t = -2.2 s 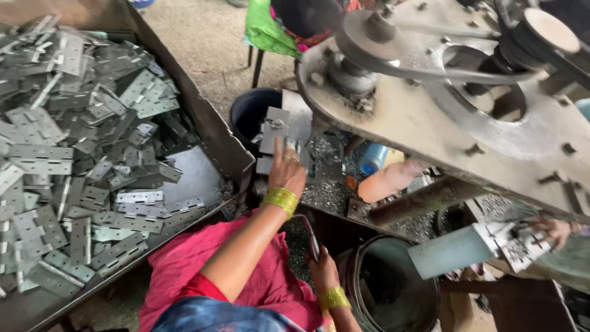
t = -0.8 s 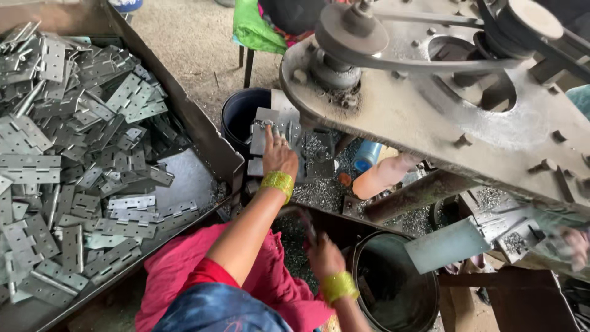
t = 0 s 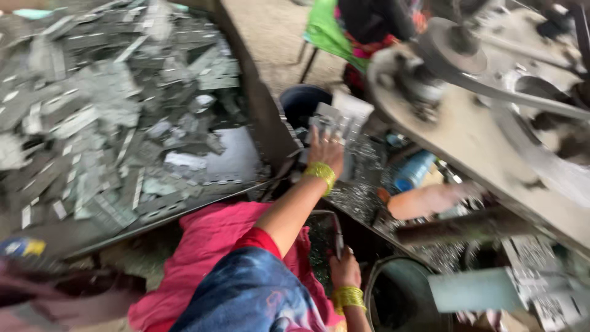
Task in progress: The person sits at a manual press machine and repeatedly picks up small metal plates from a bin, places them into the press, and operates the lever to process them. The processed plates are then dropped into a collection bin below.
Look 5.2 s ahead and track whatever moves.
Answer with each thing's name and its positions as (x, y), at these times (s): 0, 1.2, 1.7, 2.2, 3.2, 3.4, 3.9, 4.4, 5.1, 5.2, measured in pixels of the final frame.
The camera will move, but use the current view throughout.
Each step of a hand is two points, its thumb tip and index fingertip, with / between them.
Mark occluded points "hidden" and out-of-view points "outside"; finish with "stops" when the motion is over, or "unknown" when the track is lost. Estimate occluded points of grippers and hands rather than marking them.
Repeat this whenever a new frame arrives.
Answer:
bent metal press lever: (338, 240) (349, 196) (349, 198) (350, 218) (336, 232) (335, 240) (337, 240) (339, 234) (349, 214) (349, 214)
steel hinge plate: (336, 131) (367, 117) (367, 117) (367, 117) (367, 117) (367, 117) (367, 117) (367, 117) hidden hidden
steel hinge plate: hidden (234, 179) (226, 172) (340, 165) (342, 149) (341, 147) (343, 139) (344, 133) hidden hidden
steel hinge plate: hidden hidden hidden hidden hidden hidden hidden hidden (342, 164) (341, 181)
left hand: (341, 147)/(348, 127) (231, 190)/(234, 167) (229, 172)/(223, 164) (340, 187)/(346, 181) (336, 169)/(331, 160) (336, 171)/(332, 159) (333, 163)/(331, 159) (336, 150)/(337, 137) (326, 189)/(330, 169) (324, 191)/(331, 180)
right hand: (334, 253)/(342, 249) (363, 195)/(374, 194) (357, 203)/(366, 200) (350, 223)/(358, 218) (333, 252)/(345, 246) (327, 256)/(337, 255) (334, 253)/(343, 251) (334, 247)/(346, 244) (355, 219)/(373, 209) (359, 213)/(374, 203)

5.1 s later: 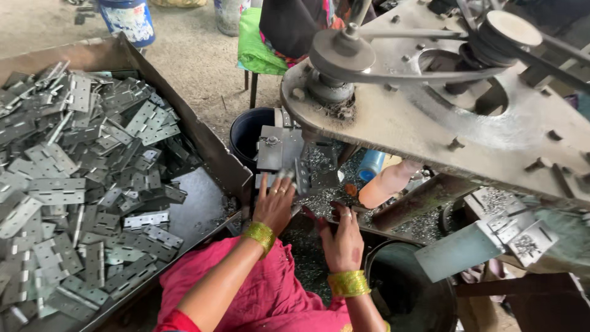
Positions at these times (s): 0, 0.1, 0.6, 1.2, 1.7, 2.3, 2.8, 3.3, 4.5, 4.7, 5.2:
bent metal press lever: (316, 219) (315, 219) (317, 218) (317, 251) (318, 247) (320, 240) (325, 242) (311, 213) (318, 225) (318, 248) (317, 247)
steel hinge plate: (299, 175) (302, 191) (293, 174) (293, 172) (288, 161) (292, 149) (287, 146) (292, 138) stops
steel hinge plate: hidden hidden hidden hidden hidden hidden hidden (161, 243) (295, 172) stops
left hand: (293, 202)/(291, 183) (292, 205)/(295, 192) (299, 186)/(291, 171) (300, 189)/(291, 177) (291, 175)/(290, 161) (293, 168)/(292, 152) (294, 172)/(295, 157) (166, 235)/(153, 224) (295, 185)/(290, 186) (293, 191)/(288, 194) (296, 189)/(292, 187)
right hand: (324, 223)/(337, 207) (324, 216)/(334, 203) (329, 220)/(332, 208) (315, 269)/(327, 256) (316, 262)/(325, 257) (323, 255)/(334, 243) (324, 261)/(334, 253) (328, 210)/(339, 200) (316, 240)/(329, 222) (318, 261)/(330, 246) (317, 260)/(328, 250)

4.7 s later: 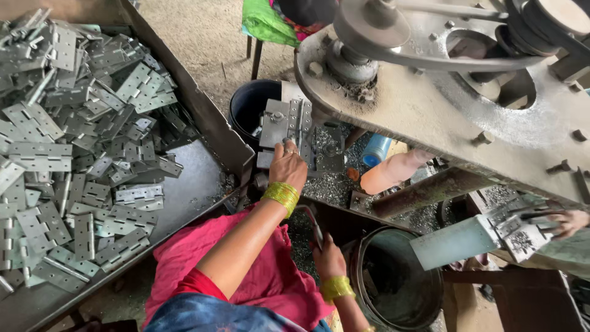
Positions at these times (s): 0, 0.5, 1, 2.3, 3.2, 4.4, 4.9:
bent metal press lever: (315, 229) (314, 228) (315, 222) (314, 228) (318, 205) (315, 201) (314, 229)
steel hinge plate: (298, 148) (297, 147) (298, 147) (297, 130) (293, 132) hidden hidden
left hand: (294, 170)/(289, 173) (298, 168)/(293, 166) (295, 174)/(287, 179) (296, 151)/(292, 149) (294, 161)/(293, 147) (293, 168)/(288, 159) (297, 163)/(291, 153)
right hand: (314, 241)/(327, 228) (313, 241)/(325, 231) (316, 238)/(320, 233) (313, 244)/(320, 236) (331, 209)/(343, 194) (326, 208)/(328, 200) (316, 244)/(322, 239)

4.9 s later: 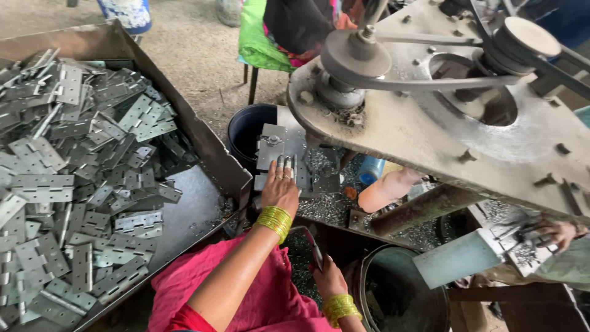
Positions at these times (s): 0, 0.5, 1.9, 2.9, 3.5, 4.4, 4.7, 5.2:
bent metal press lever: (314, 249) (317, 243) (311, 206) (310, 220) (313, 222) (315, 250) (318, 231) (316, 234)
steel hinge plate: (294, 172) (289, 157) (288, 138) stops
steel hinge plate: hidden hidden hidden (181, 217) (279, 174) (294, 169) (294, 160) (293, 151)
shiny steel hinge plate: (138, 220) (138, 220) (137, 219) (152, 232) (171, 233) stops
left hand: (295, 184)/(289, 174) (289, 180)/(287, 173) (142, 229)/(140, 220) (186, 227)/(165, 223) (273, 185)/(282, 177) (294, 188)/(291, 177) (293, 177)/(291, 167) (293, 172)/(290, 161)
right hand: (317, 265)/(323, 259) (316, 260)/(326, 253) (326, 214)/(333, 209) (322, 238)/(327, 232) (317, 242)/(320, 233) (313, 267)/(320, 261) (321, 249)/(330, 245) (322, 255)/(330, 246)

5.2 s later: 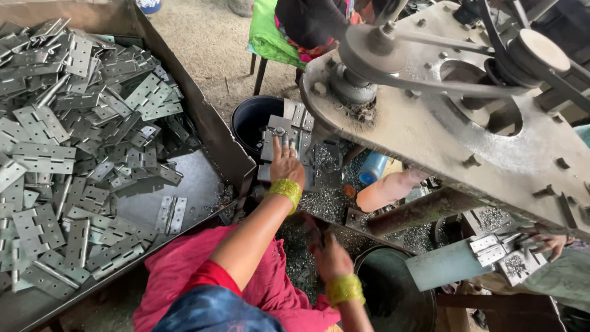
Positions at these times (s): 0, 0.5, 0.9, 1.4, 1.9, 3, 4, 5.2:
bent metal press lever: (313, 231) (311, 241) (317, 225) (330, 228) (322, 226) (309, 235) (313, 226) (312, 196)
steel hinge plate: (298, 146) (298, 137) (300, 148) (333, 155) (316, 186) (296, 161) (299, 140) (303, 138)
shiny steel hinge plate: (171, 215) (171, 215) (171, 215) (171, 215) (171, 215) (171, 215) (171, 215) (177, 194)
left hand: (297, 166)/(294, 155) (298, 159)/(295, 149) (301, 173)/(292, 166) (334, 182)/(332, 177) (305, 205)/(314, 196) (295, 177)/(291, 175) (294, 164)/(291, 159) (199, 209)/(188, 192)
right hand: (317, 252)/(325, 243) (311, 253)/(320, 249) (326, 241)/(336, 224) (338, 233)/(342, 229) (329, 234)/(332, 227) (311, 253)/(317, 249) (315, 241)/(323, 240) (324, 201)/(333, 192)

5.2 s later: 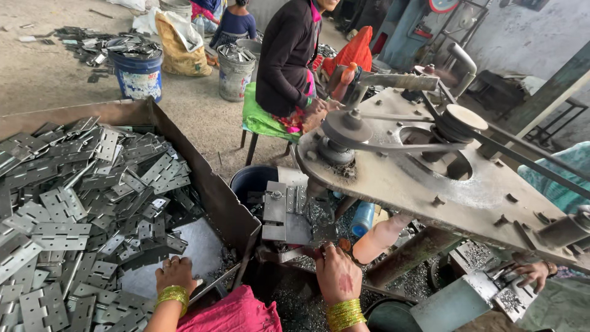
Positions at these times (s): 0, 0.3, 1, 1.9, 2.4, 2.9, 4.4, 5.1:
bent metal press lever: (309, 253) (306, 253) (306, 253) (305, 252) (305, 254) (303, 254) (310, 270) (311, 300)
shiny steel hinge plate: (177, 265) (169, 266) (170, 268) (178, 300) (174, 290) (187, 301) (293, 230) (293, 225)
left hand: (197, 280)/(186, 263) (187, 280)/(179, 269) (189, 284)/(181, 261) (178, 301)/(180, 290) (165, 286)/(150, 275) (209, 319)/(182, 289) (295, 253)/(291, 241) (291, 241)/(287, 233)
right hand: (320, 256)/(327, 246) (319, 260)/(326, 251) (316, 259)/(324, 252) (317, 258)/(323, 250) (315, 259)/(322, 257) (311, 260)/(319, 258) (309, 296)/(315, 266) (310, 318)/(317, 316)

